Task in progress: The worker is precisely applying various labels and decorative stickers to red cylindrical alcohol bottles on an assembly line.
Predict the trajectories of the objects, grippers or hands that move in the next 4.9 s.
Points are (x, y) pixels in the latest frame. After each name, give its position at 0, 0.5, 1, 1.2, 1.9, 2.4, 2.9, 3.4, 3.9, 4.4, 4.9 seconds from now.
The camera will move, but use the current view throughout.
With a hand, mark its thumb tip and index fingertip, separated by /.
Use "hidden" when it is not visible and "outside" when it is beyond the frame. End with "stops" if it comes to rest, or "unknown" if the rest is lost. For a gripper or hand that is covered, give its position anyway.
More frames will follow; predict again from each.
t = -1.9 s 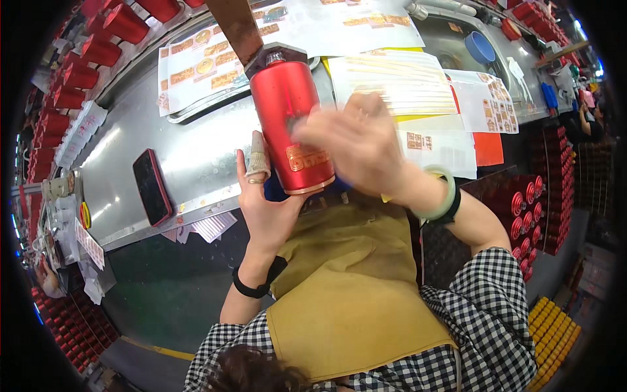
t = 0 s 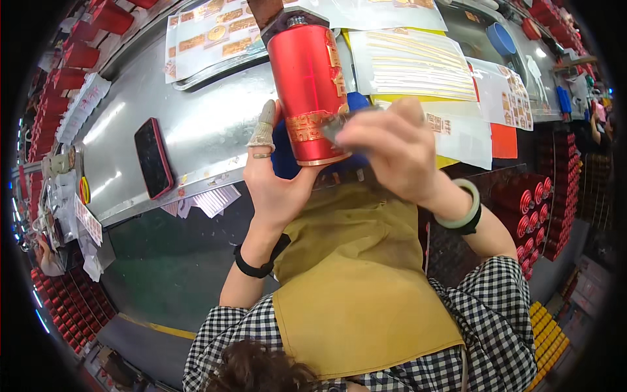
dark flat scraper: (335, 127) (365, 127) (392, 128) (388, 133) (368, 164) (376, 155) (380, 139) (387, 117) (325, 87) (325, 115) (351, 73)
left hand: (321, 152)/(272, 105) (325, 153)/(281, 102) (309, 162)/(306, 146) (304, 163)/(292, 148) (305, 157)/(288, 139) (338, 165)/(292, 138) (316, 165)/(286, 138) (336, 158)/(340, 116) (322, 154)/(278, 107) (313, 151)/(273, 104) (310, 151)/(272, 105)
right hand: (367, 138)/(353, 134) (357, 149)/(342, 143) (383, 135)/(390, 118) (384, 135)/(390, 118) (368, 149)/(371, 139) (380, 139)/(380, 128) (388, 123)/(388, 109) (397, 108)/(396, 87) (354, 104)/(344, 100) (350, 114)/(340, 109) (366, 86)/(356, 72)

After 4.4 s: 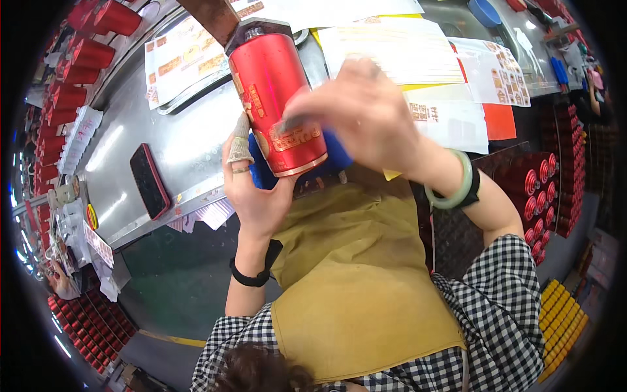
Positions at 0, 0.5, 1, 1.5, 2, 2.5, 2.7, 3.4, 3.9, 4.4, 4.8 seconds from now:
dark flat scraper: (292, 123) (313, 76) (295, 150) (301, 95) (273, 117) (249, 93) (296, 139) (361, 142) (402, 145) (427, 102) (425, 99)
left hand: (294, 157)/(247, 118) (293, 158)/(249, 118) (294, 160)/(252, 120) (292, 157)/(250, 114) (305, 160)/(250, 120) (309, 159)/(250, 121) (311, 161)/(260, 118) (310, 158)/(249, 115) (307, 158)/(255, 112) (306, 156)/(263, 114) (305, 156)/(261, 114)
right hand: (318, 118)/(305, 115) (332, 86)/(316, 75) (326, 150)/(306, 137) (319, 99)/(306, 84) (293, 120)/(277, 100) (278, 92)/(258, 88) (307, 168)/(286, 175) (325, 180)/(300, 178) (374, 163)/(381, 132) (417, 114)/(417, 99) (414, 116)/(416, 102)

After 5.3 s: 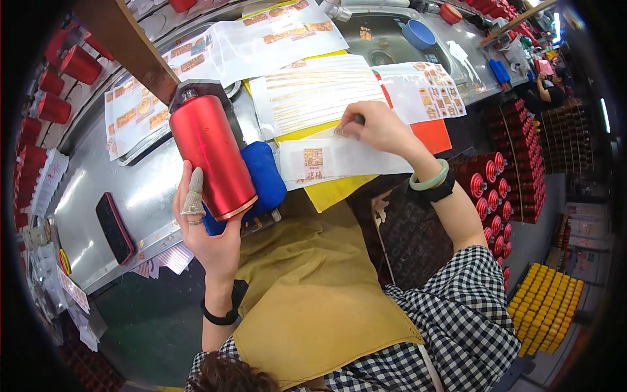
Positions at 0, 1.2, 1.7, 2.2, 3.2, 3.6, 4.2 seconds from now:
dark flat scraper: (359, 119) hidden (245, 124) (248, 100) (249, 109) (248, 110) (243, 154)
square gold character decal: (342, 130) (363, 42) (217, 152) (216, 136) (218, 141) stops
left hand: (240, 201)/(199, 169) (246, 200)/(187, 166) (250, 213)/(199, 157) (215, 150)/(196, 129) (197, 149)/(197, 129) (208, 154)/(197, 131) (201, 156)/(196, 133)
right hand: (348, 129)/(347, 126) (361, 41)/(364, 37) (216, 146)/(224, 139) (209, 113)/(227, 97) (204, 124)/(229, 109) (202, 129)/(230, 108) (240, 140)/(229, 131)

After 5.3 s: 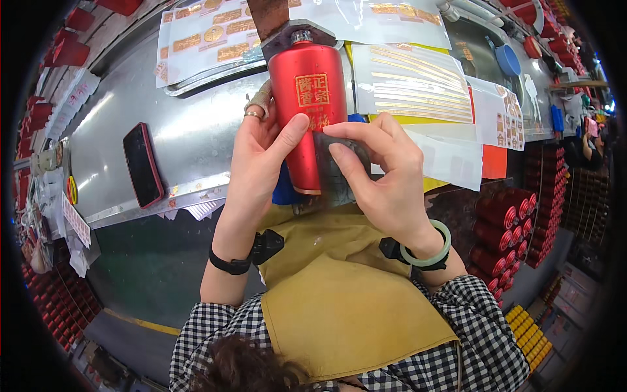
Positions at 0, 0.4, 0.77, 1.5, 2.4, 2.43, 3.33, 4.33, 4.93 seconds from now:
red bottle with gold labels: (309, 115) (309, 115) (310, 117) (311, 117) (313, 113) (313, 113) (313, 113) (371, 185) (456, 295)
dark flat scraper: (338, 167) (339, 166) (388, 116) (364, 115) hidden hidden hidden (465, 110) hidden
right hand: (335, 153)/(332, 132) (337, 152)/(334, 133) (391, 97)/(377, 84) (326, 116)/(339, 112) (320, 200)/(323, 194) (316, 198)/(318, 192) (310, 28)/(290, 25) (444, 139)/(441, 104) (460, 305)/(460, 303)

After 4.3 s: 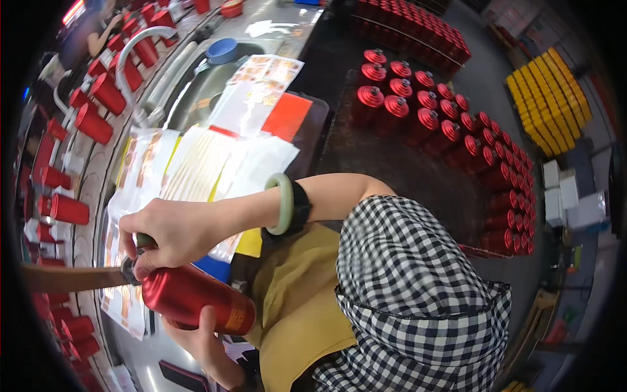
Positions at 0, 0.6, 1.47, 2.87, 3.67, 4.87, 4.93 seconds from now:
red bottle with gold labels: (196, 298) (432, 183) (482, 182) hidden hidden hidden hidden
dark flat scraper: (145, 241) hidden hidden (252, 162) (193, 304) hidden hidden
plain red bottle: hidden hidden hidden (72, 274) (162, 325) (176, 288) (176, 289)
left hand: (201, 305)/(163, 290) (260, 240)/(222, 202) (236, 265)/(210, 239) (66, 267)/(57, 280) (140, 345)/(133, 318) (231, 298)/(172, 307) (230, 297)/(173, 307)
right hand: (145, 280)/(142, 256) (448, 180)/(447, 178) (498, 165)/(500, 168) (241, 168)/(241, 163) (213, 330)/(147, 296) (173, 172)/(182, 162) (173, 174)/(182, 162)

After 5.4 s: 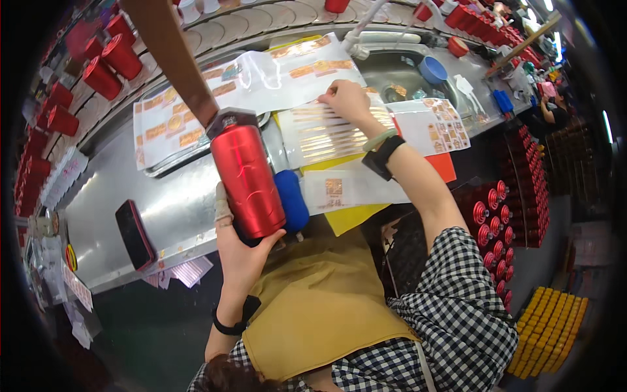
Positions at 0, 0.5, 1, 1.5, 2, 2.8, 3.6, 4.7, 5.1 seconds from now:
thin gold strip decal: hidden hidden hidden (325, 101) (325, 88) (269, 236) (272, 226) stops
left hand: (280, 232)/(222, 186) (277, 232)/(222, 186) (279, 231)/(221, 183) (275, 225)/(221, 185) (268, 221)/(225, 190) (271, 230)/(227, 195) (258, 230)/(228, 199) (259, 230)/(246, 220) (259, 229)/(249, 226)
right hand: (320, 100)/(330, 98) (368, 95)/(377, 91) (391, 96)/(398, 92) (325, 105)/(331, 95) (333, 93)/(335, 95) (285, 231)/(287, 227) (284, 221)/(290, 220) (289, 219)/(295, 216) (291, 219)/(298, 216)

